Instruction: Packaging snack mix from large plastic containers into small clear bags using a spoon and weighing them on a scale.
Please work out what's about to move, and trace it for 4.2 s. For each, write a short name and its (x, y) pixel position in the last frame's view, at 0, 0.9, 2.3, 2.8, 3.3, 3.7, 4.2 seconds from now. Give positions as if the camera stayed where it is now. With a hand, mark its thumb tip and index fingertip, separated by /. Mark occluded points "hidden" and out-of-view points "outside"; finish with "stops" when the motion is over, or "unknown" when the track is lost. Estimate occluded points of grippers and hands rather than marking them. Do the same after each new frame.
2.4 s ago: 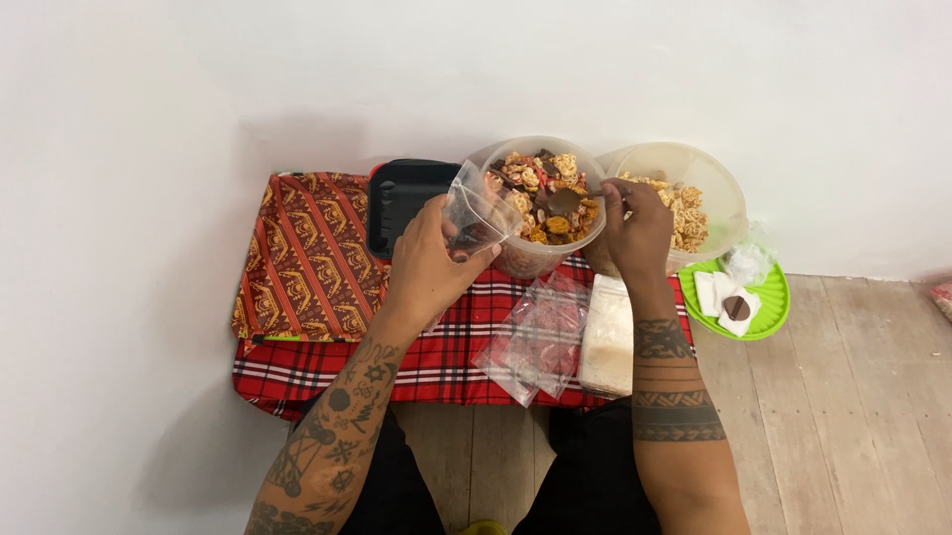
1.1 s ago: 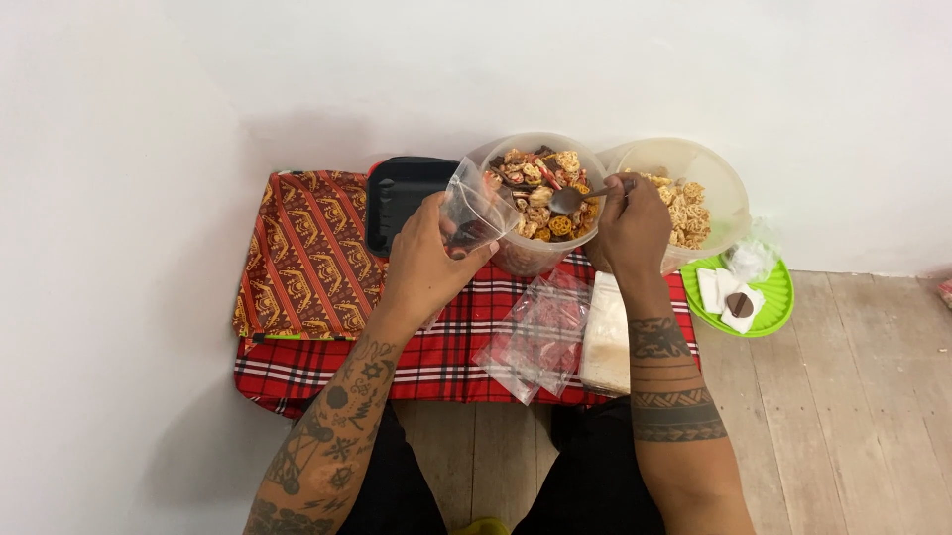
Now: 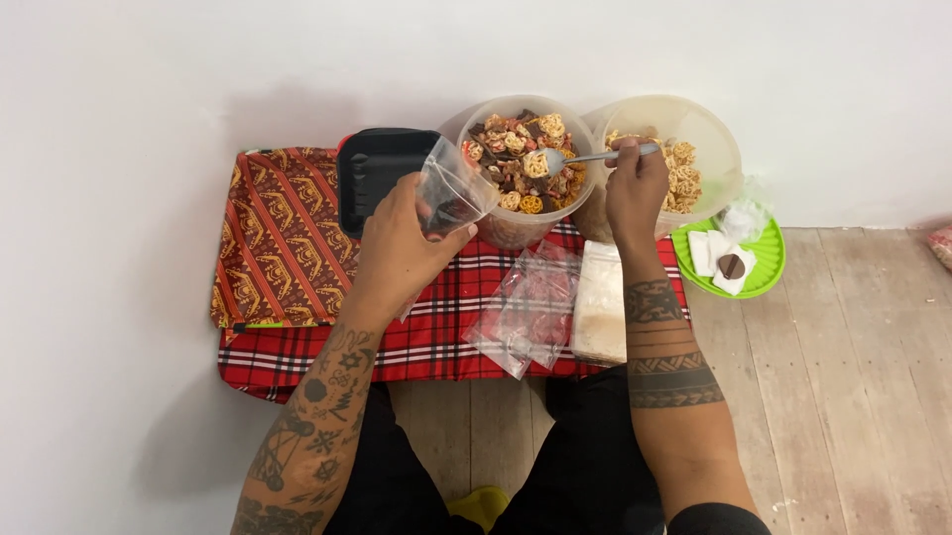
clear zip bag with snack mix: (451, 193) (455, 200) (465, 205) stops
metal spoon: (585, 158) (539, 167) (598, 147) (516, 191) (522, 183) (517, 188) (515, 187)
left hand: (477, 237)/(428, 182) (473, 239)/(426, 186) (480, 249)/(438, 197) (492, 244)/(448, 192) (491, 242)/(446, 187) (495, 239)/(450, 178) (490, 244)/(453, 177)
right hand: (633, 144)/(613, 149) (568, 151)/(559, 157) (655, 133)/(637, 132) (527, 179)/(521, 171) (561, 154)/(539, 160) (562, 164)/(538, 165) (551, 166)/(537, 162)

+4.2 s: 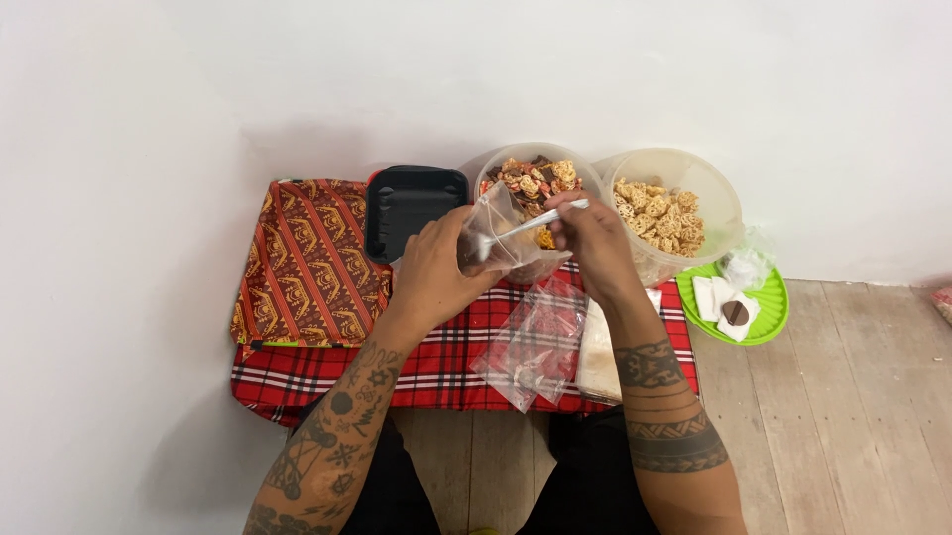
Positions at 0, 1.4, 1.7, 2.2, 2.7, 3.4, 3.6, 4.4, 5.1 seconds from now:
clear zip bag with snack mix: (488, 236) (485, 233) (484, 233) (479, 228) (481, 229) (469, 229) stops
metal spoon: (530, 224) (539, 216) (537, 216) (555, 199) (562, 213) (574, 202) (586, 203) (570, 205) (583, 205)
left hand: (505, 274)/(474, 211) (503, 270)/(466, 214) (501, 269)/(466, 213) (495, 269)/(456, 216) (496, 270)/(456, 218) (484, 270)/(449, 219) (479, 270)/(444, 222) stops
right hand: (564, 206)/(551, 203) (568, 200)/(561, 198) (567, 199)/(556, 195) (620, 180)/(606, 178) (578, 204)/(573, 207) (620, 194)/(606, 193) (626, 188)/(616, 192) (597, 192)/(594, 192) (623, 198)/(611, 196)

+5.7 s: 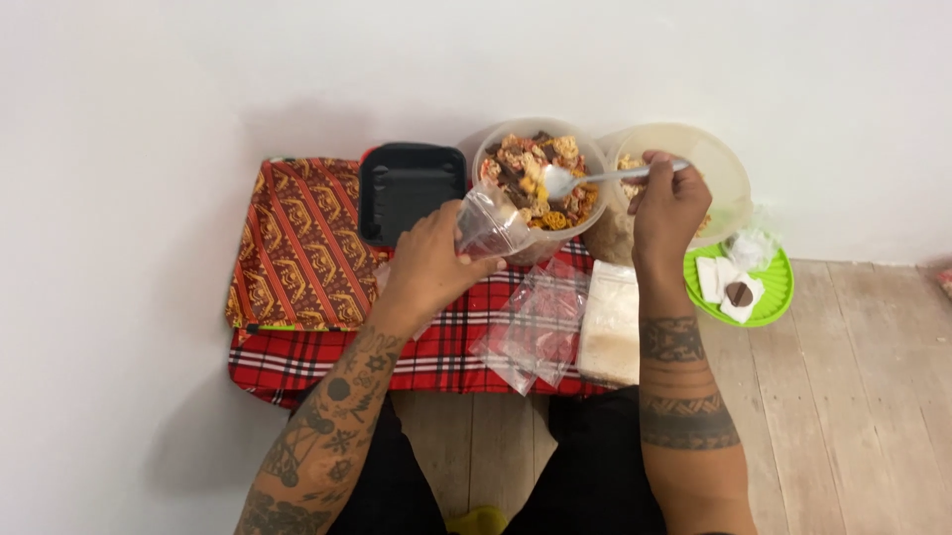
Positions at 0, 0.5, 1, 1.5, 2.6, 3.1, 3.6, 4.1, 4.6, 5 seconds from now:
clear zip bag with snack mix: (486, 227) (481, 221) (482, 215) (487, 219) (481, 217) (482, 217) (482, 217) (472, 215) (467, 211) (459, 206)
metal spoon: (610, 175) (521, 210) (547, 190) (533, 207) (532, 197) (518, 208) (519, 208) (524, 196) (533, 185) (589, 177)
left hand: (508, 269)/(466, 213) (499, 255)/(462, 200) (496, 251)/(466, 177) (488, 263)/(468, 177) (478, 257)/(457, 177) (477, 257)/(456, 180) (477, 259)/(457, 180) (475, 255)/(448, 173) (471, 251)/(446, 176) (461, 248)/(432, 176)
right hand: (666, 159)/(649, 155) (542, 196)/(538, 187) (590, 170)/(571, 170) (572, 192)/(560, 187) (566, 182)/(554, 180) (539, 196)/(532, 193) (550, 202)/(540, 188) (544, 193)/(544, 185) (578, 172)/(575, 169) (615, 171)/(612, 168)

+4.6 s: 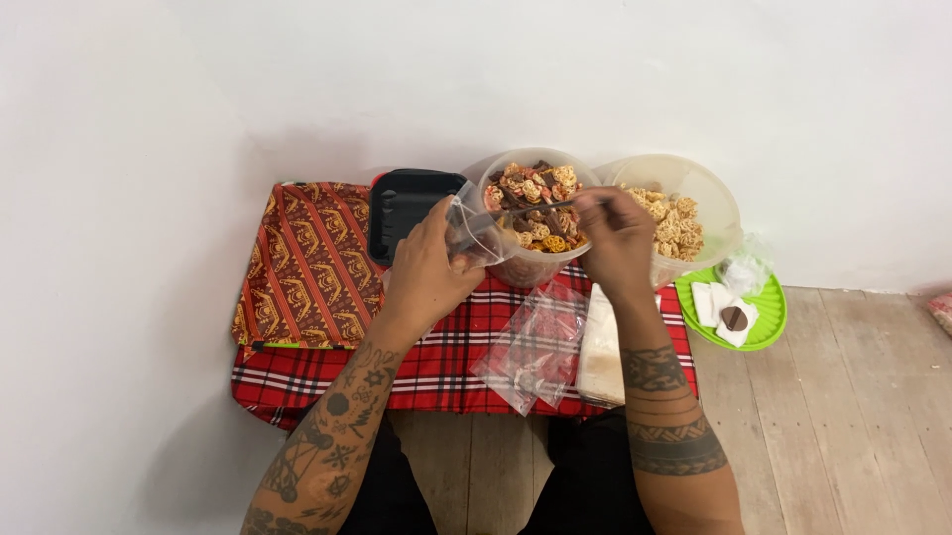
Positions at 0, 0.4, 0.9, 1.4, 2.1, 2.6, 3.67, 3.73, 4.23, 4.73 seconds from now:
clear zip bag with snack mix: (473, 230) (466, 226) (446, 227) (444, 232) (400, 214) (421, 185) (412, 198) stops
metal spoon: (535, 208) (587, 202) (573, 242) (583, 255) stops
left hand: (475, 269)/(453, 199) (466, 266)/(440, 198) (453, 271)/(424, 202) (459, 276)/(422, 209) (435, 240)/(364, 166) (414, 215)/(381, 177) (423, 218)/(380, 187) (436, 219)/(391, 189) (518, 299)/(478, 254) (519, 317)/(491, 273)
right hand: (577, 196)/(575, 194) (612, 196)/(609, 194) (587, 267)/(579, 252) (578, 296)/(604, 228) (427, 270)/(450, 209) (425, 228)/(433, 186) (457, 231)/(465, 197) (468, 231)/(477, 197) (501, 316)/(483, 260) (507, 314)/(493, 278)

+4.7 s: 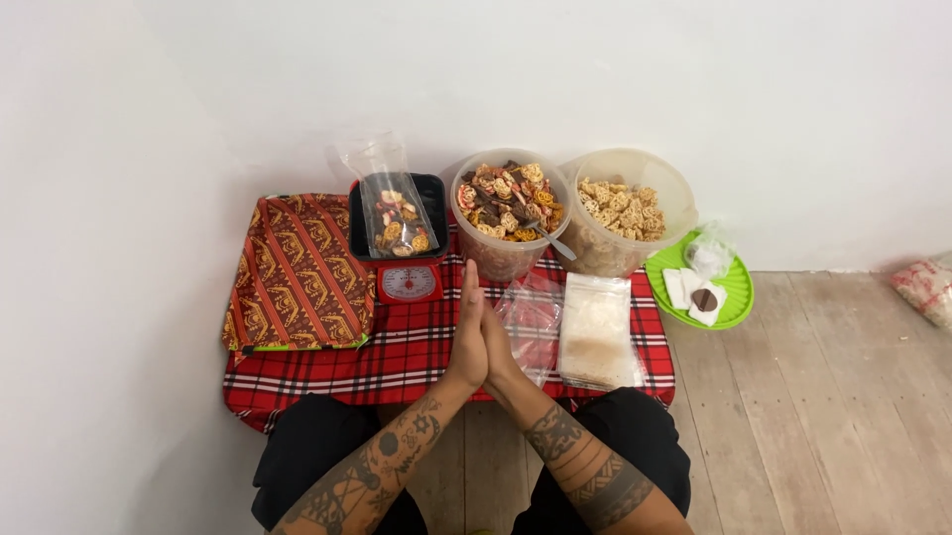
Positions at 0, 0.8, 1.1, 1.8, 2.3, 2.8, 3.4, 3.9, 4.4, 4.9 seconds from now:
clear zip bag with snack mix: (391, 202) (391, 202) (391, 202) (391, 202) (391, 202) (391, 202) (391, 202) (384, 201) (380, 196) (399, 167)
left hand: (494, 294)/(466, 259) (465, 284)/(463, 259) (474, 288)/(470, 257) (482, 289)/(479, 252) (471, 277)/(464, 260) (437, 274)/(441, 247) (423, 266)/(439, 252) (363, 195)/(367, 199) (363, 181)/(372, 192) (410, 222)/(362, 183)
right hand: (486, 301)/(471, 266) (494, 310)/(478, 278) (508, 308)/(486, 275) (529, 295)/(492, 253) (509, 292)/(484, 246) (522, 264)/(489, 248) (499, 265)/(468, 253) (407, 208)/(433, 187) (412, 205)/(419, 186) (441, 187)/(441, 182)

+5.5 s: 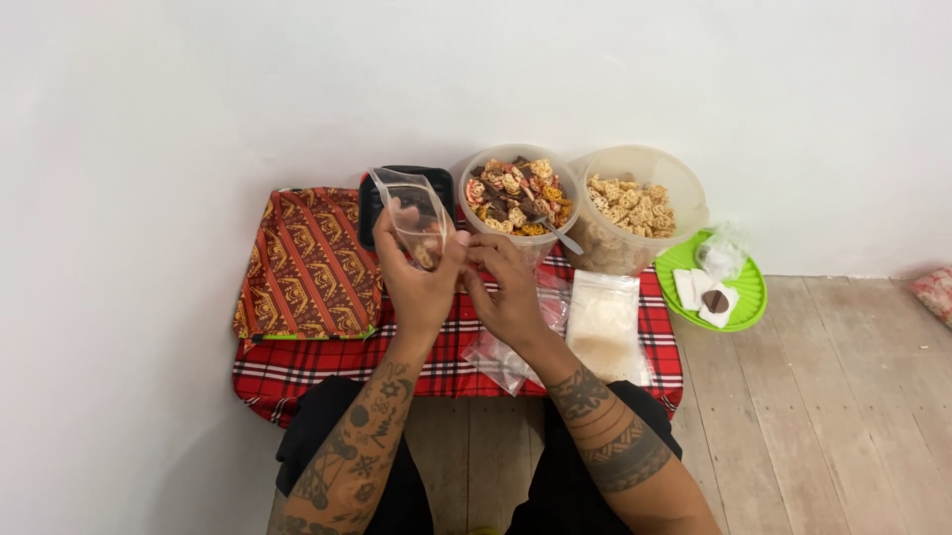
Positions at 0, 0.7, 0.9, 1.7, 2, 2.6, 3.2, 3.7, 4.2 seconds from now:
clear zip bag with snack mix: (415, 220) (413, 233) (429, 224) (424, 225) (417, 224) (416, 229) (456, 233) (472, 246) (471, 243)
metal spoon: (561, 236) (561, 236) (561, 239) (560, 201) (564, 206) (568, 206) (573, 199) (517, 231) (511, 230)
left hand: (476, 237)/(401, 202) (424, 204)/(417, 189) (441, 188)/(437, 179) (429, 204)/(435, 191) (421, 202)/(426, 190) (424, 200)/(425, 192) (478, 266)/(446, 226) (494, 279)/(467, 232) (493, 276)/(471, 226)
right hand: (463, 267)/(460, 260) (583, 238)/(605, 214) (561, 259)/(585, 226) (572, 186)/(573, 189) (576, 196)/(572, 194) (596, 199)/(590, 197) (609, 191)/(597, 189) (529, 218)/(521, 215) (538, 211)/(525, 212)

